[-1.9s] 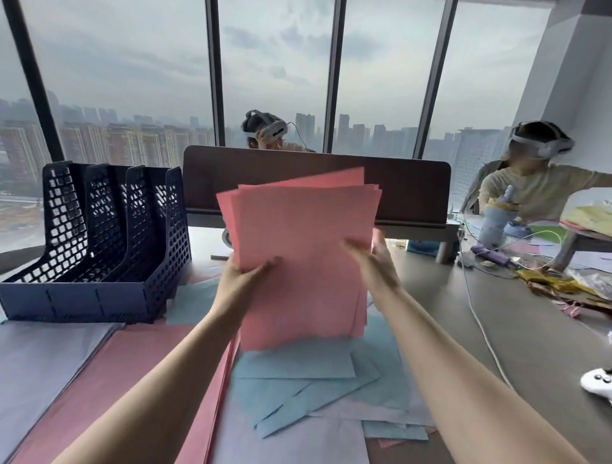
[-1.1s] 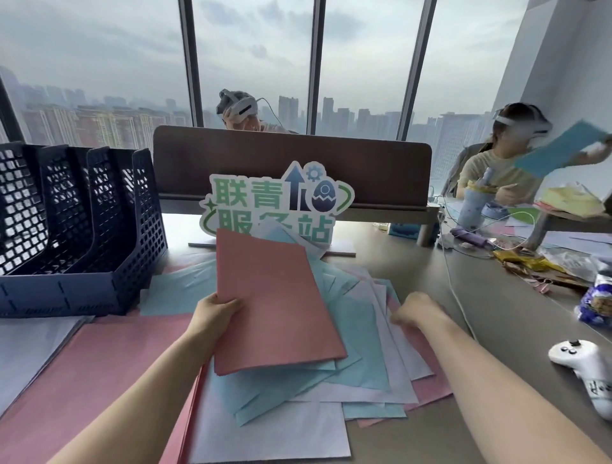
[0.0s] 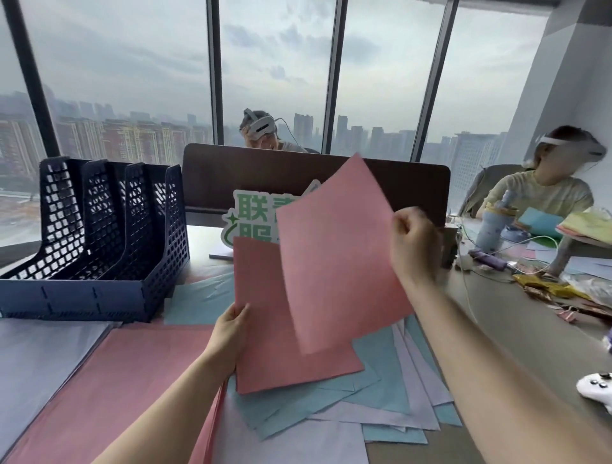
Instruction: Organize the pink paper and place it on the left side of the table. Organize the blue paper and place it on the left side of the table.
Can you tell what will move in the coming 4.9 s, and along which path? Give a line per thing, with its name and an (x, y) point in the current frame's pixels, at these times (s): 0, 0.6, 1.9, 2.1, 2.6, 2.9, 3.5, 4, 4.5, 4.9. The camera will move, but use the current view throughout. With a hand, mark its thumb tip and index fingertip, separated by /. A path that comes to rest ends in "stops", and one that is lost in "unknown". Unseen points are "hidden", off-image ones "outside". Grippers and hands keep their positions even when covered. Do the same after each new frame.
pink paper stack: (273, 325) (297, 265) outside outside stops
blue paper stack: (310, 364) (310, 364) (310, 364) (310, 364) (274, 346) (242, 335) (194, 358) (195, 364) (198, 361) (192, 355)
blue paper sheet: hidden hidden hidden hidden hidden hidden (301, 324) (275, 262) hidden hidden
left hand: (252, 306)/(261, 306) (265, 281)/(264, 259) (64, 445)/(39, 416) (121, 382)/(96, 364) (226, 322)/(226, 348) (207, 331)/(211, 326) (169, 355)/(171, 352) (161, 341)/(173, 345) (174, 359)/(176, 350) (166, 358)/(169, 350)
right hand: (400, 219)/(392, 222) (347, 258)/(352, 252) (205, 410)/(213, 426) (235, 372)/(241, 363) (323, 334)/(308, 323) (280, 382)/(256, 359) (316, 323)/(326, 323) (326, 263)/(324, 277) (290, 334)/(295, 321) (324, 306)/(320, 300)

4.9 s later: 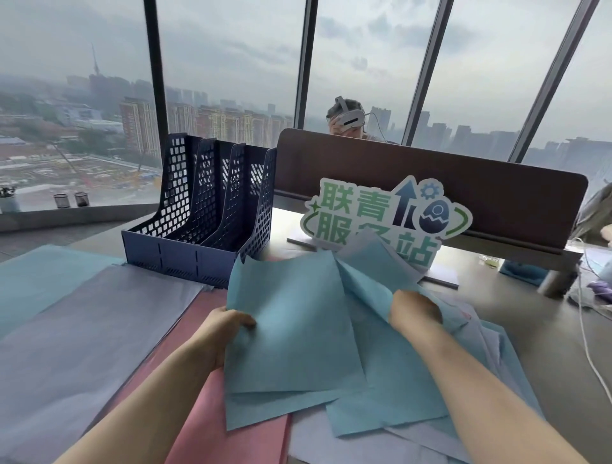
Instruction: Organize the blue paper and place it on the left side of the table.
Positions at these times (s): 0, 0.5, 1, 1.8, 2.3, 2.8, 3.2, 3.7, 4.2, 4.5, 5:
blue paper stack: (292, 335) (281, 342) (295, 327) (297, 330) (297, 326) (298, 326) (299, 327) (299, 328) (295, 325) (312, 324) (328, 324)
blue paper sheet: (378, 292) (290, 303) hidden hidden hidden hidden hidden hidden hidden hidden hidden
blue paper sheet: hidden (395, 300) (381, 285) (294, 316) hidden hidden hidden hidden hidden hidden hidden
pair of blue paper sheets: (392, 383) (392, 383) (392, 383) (392, 383) (406, 382) (434, 379) (436, 385) (435, 379) (497, 303) (445, 269) hidden
left hand: (251, 329)/(254, 322) (258, 290)/(273, 311) (255, 331)/(259, 319) (253, 330)/(262, 318) (250, 330)/(258, 319) (251, 331)/(258, 320) (250, 330)/(258, 319) (250, 331)/(257, 320) (251, 331)/(258, 320) (266, 326)/(278, 304) (300, 321)/(294, 296)
right hand: (407, 313)/(402, 305) (278, 329)/(294, 342) (391, 325)/(392, 314) (333, 311)/(345, 319) (406, 341)/(418, 337) (426, 344)/(429, 338) (414, 345)/(444, 337) (430, 332)/(444, 332) (560, 299)/(547, 306) (494, 267)/(488, 268) (383, 319)/(383, 323)

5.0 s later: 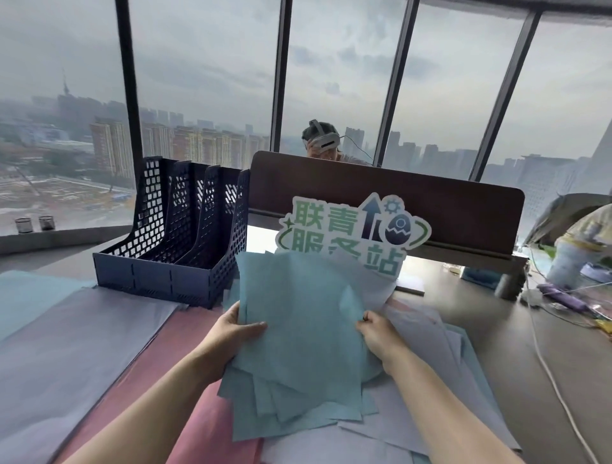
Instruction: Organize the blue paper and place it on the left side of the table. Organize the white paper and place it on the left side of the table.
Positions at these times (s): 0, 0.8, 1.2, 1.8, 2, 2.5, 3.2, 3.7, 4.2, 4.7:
blue paper stack: (301, 335) (328, 281) (346, 268) (330, 256) (237, 266) outside outside stops
white paper stack: (368, 279) (368, 279) (368, 279) (368, 279) (368, 279) (368, 279) (368, 279) (368, 279) (348, 282) (300, 322)
left hand: (273, 332)/(267, 309) (304, 281)/(294, 269) (316, 278)/(296, 253) (279, 280)/(280, 271) (188, 278)/(194, 264) outside outside (202, 308)/(208, 306) (274, 304)/(279, 311) (247, 297)/(255, 318)
right hand: (353, 327)/(354, 331) (377, 282)/(380, 275) (386, 282)/(392, 263) (368, 283)/(366, 277) (294, 278)/(286, 288) (12, 331)/(6, 341) outside (283, 312)/(281, 306) (355, 311)/(347, 307) (334, 364)/(325, 344)

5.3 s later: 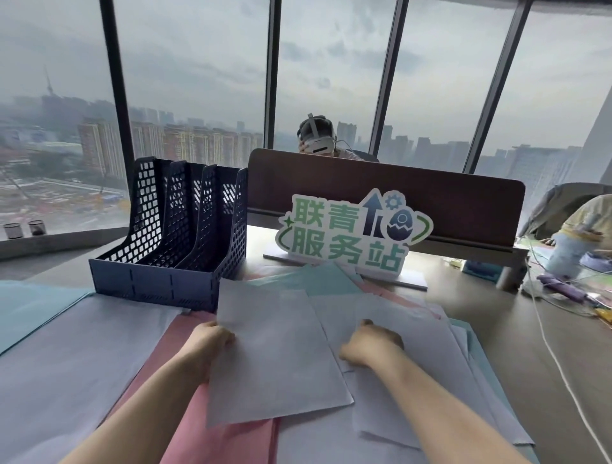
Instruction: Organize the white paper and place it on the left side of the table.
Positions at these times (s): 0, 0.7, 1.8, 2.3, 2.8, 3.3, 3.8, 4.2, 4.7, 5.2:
white paper stack: (273, 352) (252, 350) (277, 355) (270, 352) (273, 348) (273, 350) (277, 350) (275, 363) (276, 356) (280, 360)
white paper sheet: (349, 320) (290, 348) (351, 329) (342, 264) hidden hidden hidden hidden hidden hidden
white paper sheet: hidden hidden hidden (398, 365) (398, 365) (405, 358) (400, 348) (257, 381) hidden hidden
white paper sheet: hidden hidden hidden (338, 438) (338, 438) (338, 438) (338, 438) (338, 438) (372, 426) (397, 377)
left hand: (226, 349)/(238, 339) (227, 334)/(240, 331) (228, 345)/(237, 336) (221, 344)/(231, 335) (230, 348)/(234, 335) (231, 349)/(236, 336) (232, 347)/(235, 339) (223, 305)/(246, 332) (236, 342)/(236, 328) (243, 341)/(245, 332)
right hand: (351, 351)/(368, 335) (291, 313)/(291, 312) (328, 303)/(329, 297) (378, 243)/(374, 242) (317, 309)/(329, 323) (344, 339)/(356, 332) (379, 306)/(380, 301) (225, 322)/(236, 324) (364, 361)/(387, 351) (427, 327)/(429, 319)

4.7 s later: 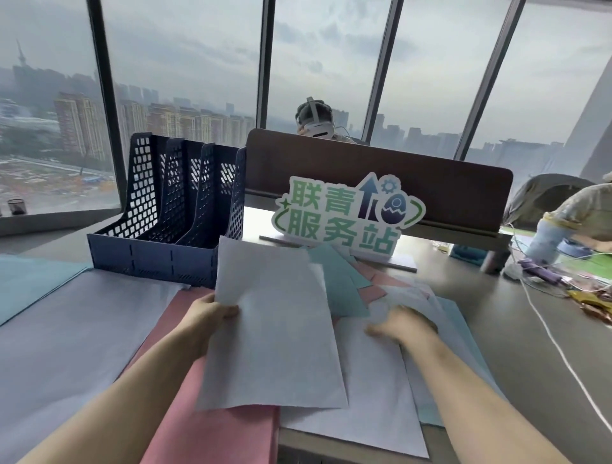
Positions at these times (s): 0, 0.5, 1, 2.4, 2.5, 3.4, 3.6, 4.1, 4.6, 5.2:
white paper stack: (274, 330) (280, 334) (279, 327) (308, 327) (309, 328) (306, 327) (305, 327) (304, 360) (305, 339) (305, 339)
white paper sheet: (368, 387) (392, 345) (379, 245) hidden hidden hidden hidden hidden hidden hidden
white paper sheet: hidden hidden (427, 370) (425, 356) (425, 358) (416, 217) (405, 216) (335, 268) hidden hidden
white paper sheet: hidden hidden hidden hidden hidden hidden hidden hidden (425, 292) (401, 301)
left hand: (239, 314)/(239, 302) (246, 314)/(248, 305) (243, 308)/(251, 300) (276, 312)/(275, 305) (276, 312)/(274, 306) (267, 309)/(270, 303) (266, 309)/(271, 303) (257, 286)/(270, 299) (272, 319)/(272, 305) (272, 317)/(272, 305)
right hand: (359, 333)/(381, 325) (419, 303)/(421, 296) (415, 193)/(410, 195) (405, 322)/(427, 312) (404, 320)/(426, 307) (444, 198)/(436, 204) (439, 198)/(431, 196) (376, 229)/(374, 239) (394, 305)/(410, 307) (435, 287)/(431, 294)

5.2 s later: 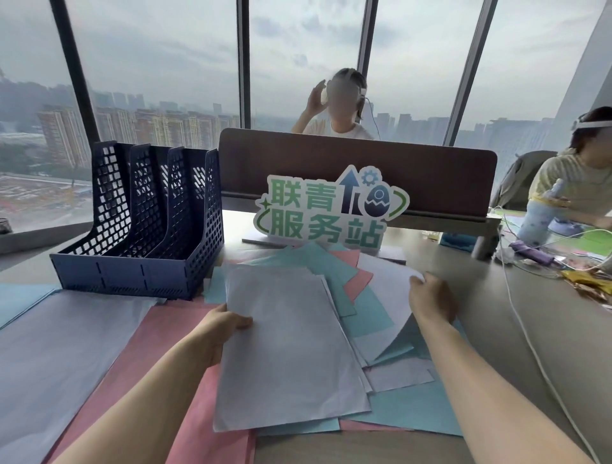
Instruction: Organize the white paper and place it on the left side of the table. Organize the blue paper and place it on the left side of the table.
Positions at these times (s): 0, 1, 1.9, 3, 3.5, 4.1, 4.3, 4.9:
white paper stack: (287, 346) (290, 347) (315, 222) (53, 348) (50, 374) stops
white paper sheet: (387, 297) (301, 313) hidden hidden hidden hidden hidden hidden
blue paper sheet: (311, 263) (311, 263) (311, 263) (311, 263) (311, 263) (311, 263) (279, 280) (274, 248)
left hand: (251, 327)/(250, 313) (236, 276)/(252, 299) (284, 225)/(279, 222) outside outside (283, 318)/(287, 304) (290, 325)/(292, 314) (267, 271)/(268, 269)
right hand: (420, 280)/(417, 287) (365, 303)/(364, 302) (363, 231)/(366, 227) (128, 351)/(112, 355) (86, 381)/(100, 388) (323, 301)/(346, 297) (332, 303)/(341, 300) (330, 268)/(323, 276)

